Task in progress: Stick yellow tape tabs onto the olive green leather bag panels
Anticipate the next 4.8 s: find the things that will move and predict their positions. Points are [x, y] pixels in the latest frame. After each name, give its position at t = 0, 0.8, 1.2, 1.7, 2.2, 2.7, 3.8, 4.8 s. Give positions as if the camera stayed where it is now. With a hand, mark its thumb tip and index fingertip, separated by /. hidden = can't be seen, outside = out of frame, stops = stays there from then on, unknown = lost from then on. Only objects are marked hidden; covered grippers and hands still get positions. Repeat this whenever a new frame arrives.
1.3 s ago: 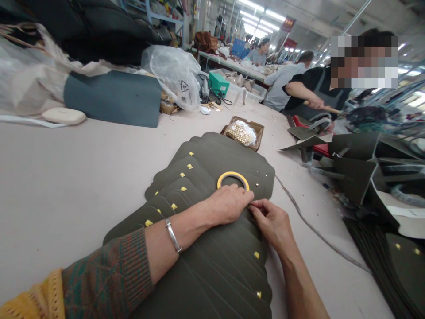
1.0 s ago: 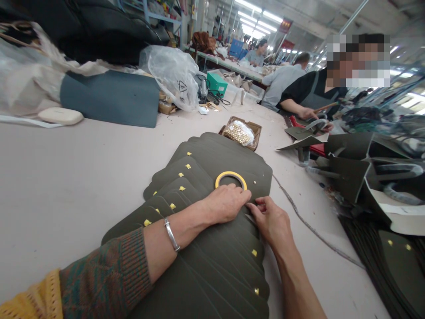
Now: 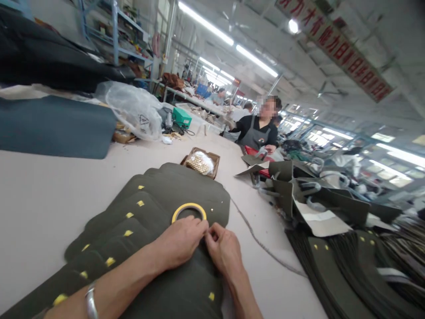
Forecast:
yellow tape roll: [189, 216] [197, 217] [197, 215] [198, 214] [189, 209] [187, 210] [189, 209] [191, 207]
left hand: [201, 232]/[204, 237] [207, 234]/[216, 216] [206, 231]/[211, 231] [207, 223]/[207, 228] [200, 225]/[201, 227] [197, 225]/[200, 227] [204, 221]/[212, 206] [205, 219]/[204, 219]
right hand: [211, 233]/[210, 240] [216, 235]/[211, 228] [215, 233]/[211, 234] [219, 219]/[216, 222] [215, 217]/[214, 220] [219, 220]/[221, 219] [215, 221]/[211, 215] [216, 216]/[216, 218]

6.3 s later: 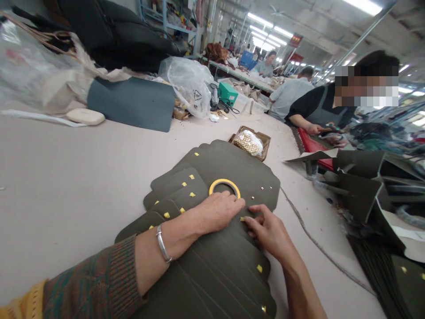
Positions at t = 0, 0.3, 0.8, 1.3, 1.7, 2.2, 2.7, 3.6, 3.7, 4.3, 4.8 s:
yellow tape roll: [224, 191] [224, 191] [233, 190] [234, 191] [231, 188] [228, 186] [226, 187] [236, 189] [235, 191] [233, 190] [237, 191]
left hand: [232, 209]/[237, 210] [232, 209]/[237, 210] [242, 209]/[248, 208] [246, 211]/[254, 197] [243, 205]/[244, 207] [240, 203]/[240, 205] [236, 205]/[238, 207] [250, 206]/[256, 200] [249, 207]/[259, 194] [247, 206]/[247, 207] [243, 211]/[244, 213]
right hand: [247, 218]/[247, 214] [246, 220]/[244, 225] [244, 219]/[242, 225] [254, 210]/[248, 208] [254, 209]/[249, 210] [258, 200]/[256, 202] [254, 201]/[254, 198] [257, 206]/[252, 204] [259, 207]/[254, 200] [255, 208]/[252, 210] [265, 212]/[263, 214]

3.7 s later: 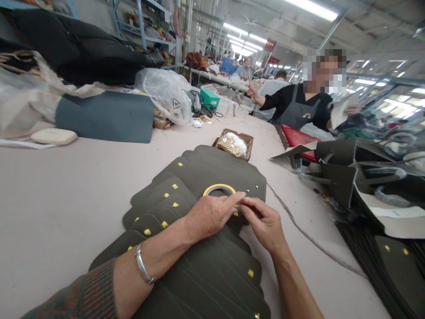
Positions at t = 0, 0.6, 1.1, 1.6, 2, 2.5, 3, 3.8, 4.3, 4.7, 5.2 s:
left hand: [235, 210]/[243, 195] [233, 209]/[234, 210] [231, 214]/[232, 216] [228, 208]/[231, 208] [228, 211]/[231, 211] [230, 212]/[232, 211] unknown
right hand: [244, 208]/[240, 202] [241, 210]/[238, 213] [252, 212]/[252, 214] [250, 210]/[250, 212] [245, 216]/[242, 219] [246, 214]/[246, 217] [241, 213]/[238, 214] [243, 214]/[238, 215] [251, 201]/[250, 203] [248, 199]/[246, 200] [249, 202]/[248, 204]

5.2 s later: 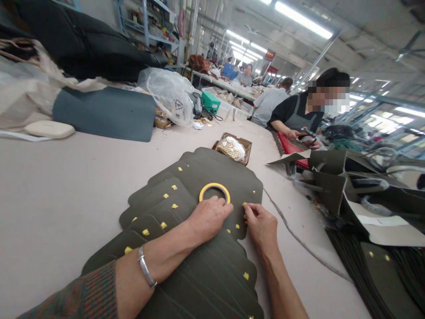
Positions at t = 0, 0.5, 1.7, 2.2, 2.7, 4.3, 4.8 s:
yellow tape roll: [214, 195] [212, 194] [113, 179] stops
stack of olive green leather panels: [190, 266] [190, 266] [176, 276] [186, 277] [177, 286] [106, 318] [151, 311]
left hand: [226, 212]/[226, 215] [228, 210]/[227, 214] [115, 307]/[128, 227] outside/[104, 269] outside/[115, 248] unknown
right hand: [247, 206]/[245, 208] [246, 202]/[244, 203] [212, 184]/[216, 181] [202, 203]/[207, 205] [197, 250]/[198, 218] unknown

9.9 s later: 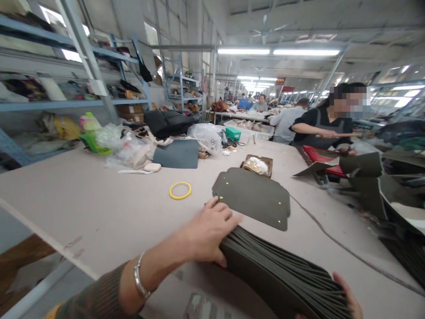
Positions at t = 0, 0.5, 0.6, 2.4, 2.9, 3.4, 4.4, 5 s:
stack of olive green leather panels: [276, 266] [259, 267] [260, 265] [344, 273] outside outside outside outside
left hand: [230, 269]/[245, 224] [211, 246]/[218, 201] [214, 245]/[220, 204] [337, 230]/[313, 216] outside outside outside outside

